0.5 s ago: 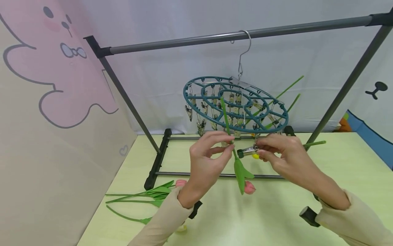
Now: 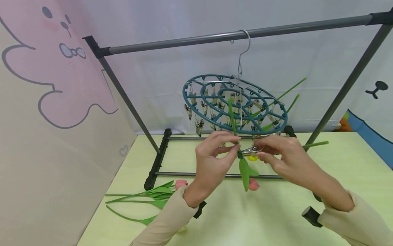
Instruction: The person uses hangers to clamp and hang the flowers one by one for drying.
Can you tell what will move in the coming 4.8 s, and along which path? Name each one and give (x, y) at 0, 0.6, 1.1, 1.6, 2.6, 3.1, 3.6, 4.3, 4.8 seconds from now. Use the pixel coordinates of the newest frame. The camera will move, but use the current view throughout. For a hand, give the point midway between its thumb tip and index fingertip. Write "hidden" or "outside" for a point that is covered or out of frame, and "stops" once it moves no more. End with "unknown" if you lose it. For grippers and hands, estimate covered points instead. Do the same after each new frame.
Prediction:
pink tulip: (242, 160) (256, 157) (268, 149) stops
left hand: (239, 144) (230, 154) (223, 168) (206, 191) (157, 209) (140, 217) (134, 221) (125, 222) (125, 223)
right hand: (254, 152) (262, 147) (242, 162) (245, 145) (268, 129) (264, 130) (276, 121) (269, 130) (272, 129)

